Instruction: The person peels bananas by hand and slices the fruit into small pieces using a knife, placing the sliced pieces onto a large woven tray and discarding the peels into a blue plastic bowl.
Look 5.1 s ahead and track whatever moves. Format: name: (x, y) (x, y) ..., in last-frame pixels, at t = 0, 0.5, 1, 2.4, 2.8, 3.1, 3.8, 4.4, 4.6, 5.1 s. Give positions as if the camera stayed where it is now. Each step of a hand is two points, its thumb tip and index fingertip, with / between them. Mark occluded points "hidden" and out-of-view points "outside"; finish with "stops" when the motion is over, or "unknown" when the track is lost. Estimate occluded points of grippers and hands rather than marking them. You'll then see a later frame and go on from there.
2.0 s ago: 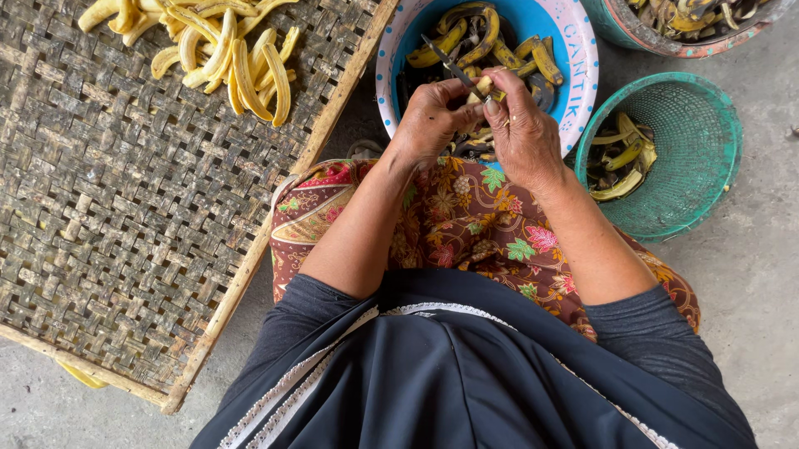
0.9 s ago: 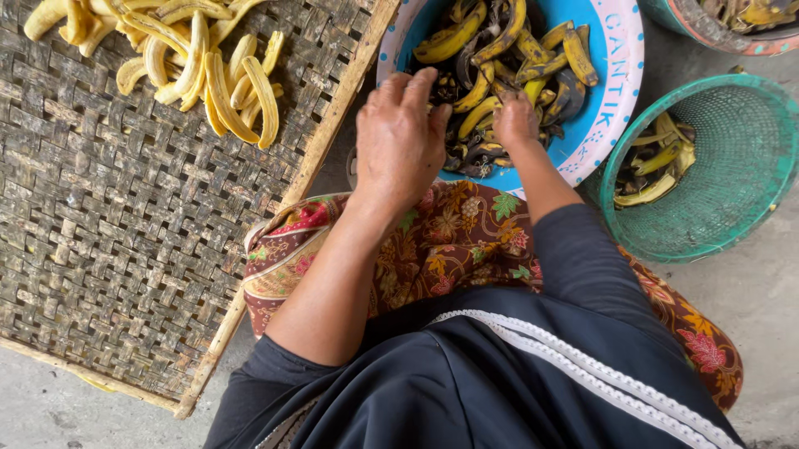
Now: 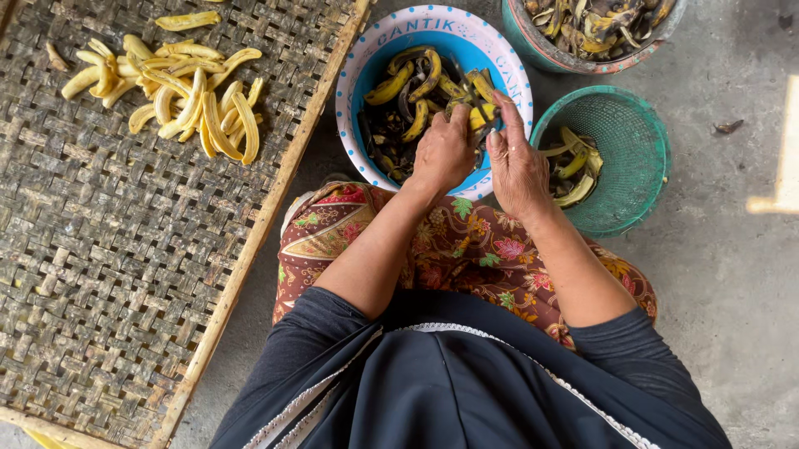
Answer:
black-handled knife: (515, 106) (517, 85) (551, 108) hidden (564, 93) (581, 88) (653, 115) (540, 172) (640, 161) (461, 135)
large yellow banana: (482, 116) (495, 113) (463, 104) (491, 119) (491, 112) (489, 110) (484, 124) (482, 134) (469, 128) (480, 109)
yellow banana peel: hidden hidden hidden hidden (514, 111) (521, 114) (706, 163) (578, 165) stops
left hand: (477, 133)/(467, 111) (482, 129)/(480, 105) (489, 112)/(482, 78) (501, 119)/(499, 110) (510, 137)/(498, 107) (498, 143)/(500, 109) (490, 147)/(501, 107) (465, 101)/(492, 108) (457, 92)/(491, 106) (457, 90)/(488, 95)
right hand: (495, 136)/(504, 98) (518, 112)/(512, 106) (563, 108)/(539, 123) (506, 132)/(516, 136) (517, 125)/(517, 132) (529, 120)/(525, 130) (618, 123)/(619, 124) (515, 186)/(531, 184) (559, 197)/(572, 206) (475, 154)/(486, 152)

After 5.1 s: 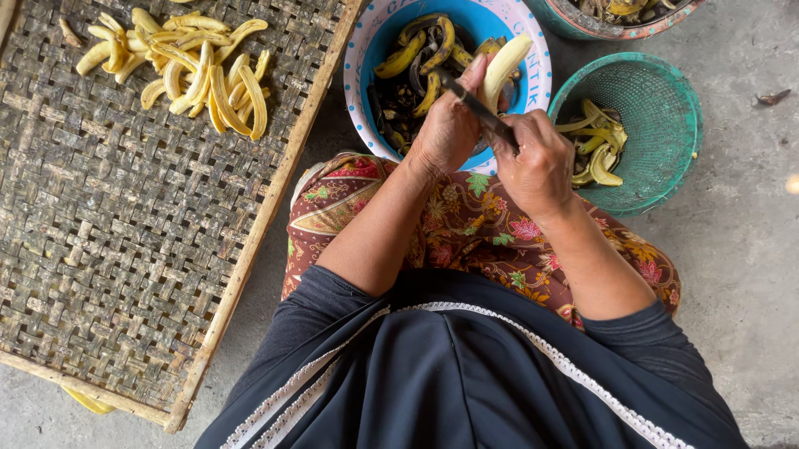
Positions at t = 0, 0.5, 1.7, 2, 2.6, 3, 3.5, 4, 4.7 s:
black-handled knife: (477, 107) (569, 133) (481, 123) (597, 73) (488, 119) (479, 102) (465, 93) (435, 95) (405, 97)
large yellow banana: (498, 77) (463, 76) (488, 77) (487, 99) (453, 73) (462, 79) (464, 90) (476, 114) (432, 139)
left hand: (472, 57)/(508, 60) (456, 46)/(479, 41) (464, 50)/(505, 55) (453, 44)/(520, 67) (462, 50)/(463, 47) (468, 59)/(470, 57) (435, 45)/(448, 28) (449, 66)/(466, 63) (437, 110)/(426, 87)
right hand: (491, 128)/(504, 125) (542, 162)/(540, 176) (493, 121)/(502, 122) (546, 84)/(559, 93) (483, 154)/(486, 168) (480, 144)/(479, 150) (478, 141)/(477, 134) (472, 122)/(463, 108) (471, 128)/(473, 119)

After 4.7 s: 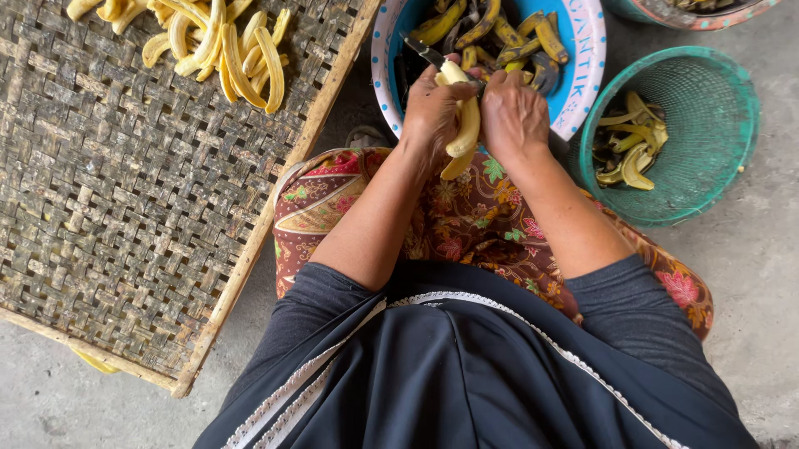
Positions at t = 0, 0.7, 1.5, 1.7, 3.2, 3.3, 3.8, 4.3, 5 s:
black-handled knife: (434, 59) (480, 47) (550, 28) (603, 53) outside outside (584, 137) (640, 134) (657, 140)
large yellow banana: (464, 118) (241, 64) stops
spotted yellow banana: hidden (472, 75) (482, 61) (504, 89) (491, 106) (507, 110) (549, 142) (550, 152) (543, 145)
spotted banana peel: hidden hidden hidden hidden hidden hidden hidden (523, 115) (536, 104)
left hand: (474, 84)/(463, 52) (425, 60)/(411, 66) (475, 64)/(458, 91) (490, 54)/(491, 61) (455, 82)/(448, 35) (493, 83)/(483, 37) (565, 133)/(570, 81) (546, 124)/(556, 98) (560, 171)/(565, 109)
right hand: (506, 103)/(510, 93) (468, 80)/(485, 71) (498, 86)/(505, 67) (545, 130)/(547, 104) outside/(777, 164) outside (556, 180)/(568, 171) (566, 172)/(568, 164) (588, 167)/(589, 159)

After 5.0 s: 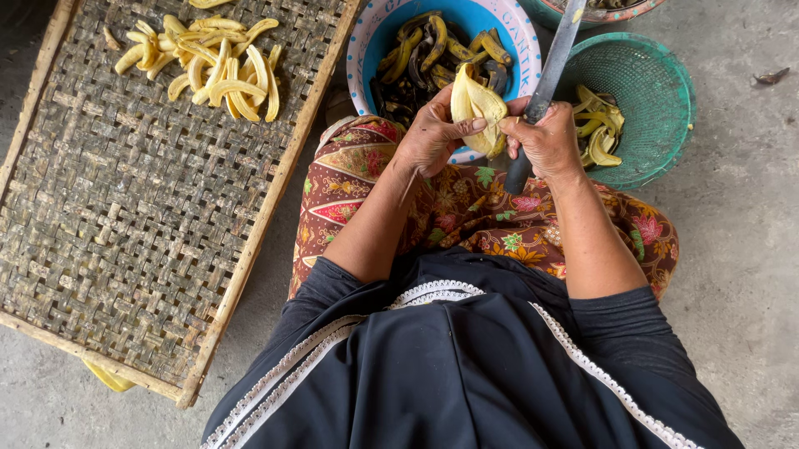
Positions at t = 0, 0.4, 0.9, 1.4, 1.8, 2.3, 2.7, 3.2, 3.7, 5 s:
black-handled knife: (548, 85) (594, 84) (629, 98) (478, 143) hidden hidden hidden (424, 100) (480, 72) hidden
spotted yellow banana: (467, 110) (471, 122) (467, 119) (451, 101) (451, 104) (446, 116) (454, 125) (422, 128) (241, 70) (247, 97)
browned yellow banana: hidden hidden hidden hidden hidden hidden (468, 81) (468, 81) (470, 111) (464, 97)
spotted banana peel: (488, 115) (519, 122) (659, 79) (607, 121) stops
left hand: (482, 124)/(479, 82) (479, 141)/(493, 87) (469, 137)/(491, 91) (458, 101)/(457, 68) (463, 97)/(463, 78) (424, 80)/(443, 76) (428, 88)/(450, 89) (439, 114)/(432, 107) (240, 111)/(226, 111) (478, 120)/(467, 102)
right hand: (505, 119)/(506, 114) (547, 113)/(547, 102) (605, 93)/(587, 112) (469, 159)/(474, 169) (472, 156)/(469, 149) (461, 148)/(459, 139) (462, 142)/(453, 124) (480, 112)/(483, 106) (473, 99)/(478, 109) (478, 110)/(473, 81)

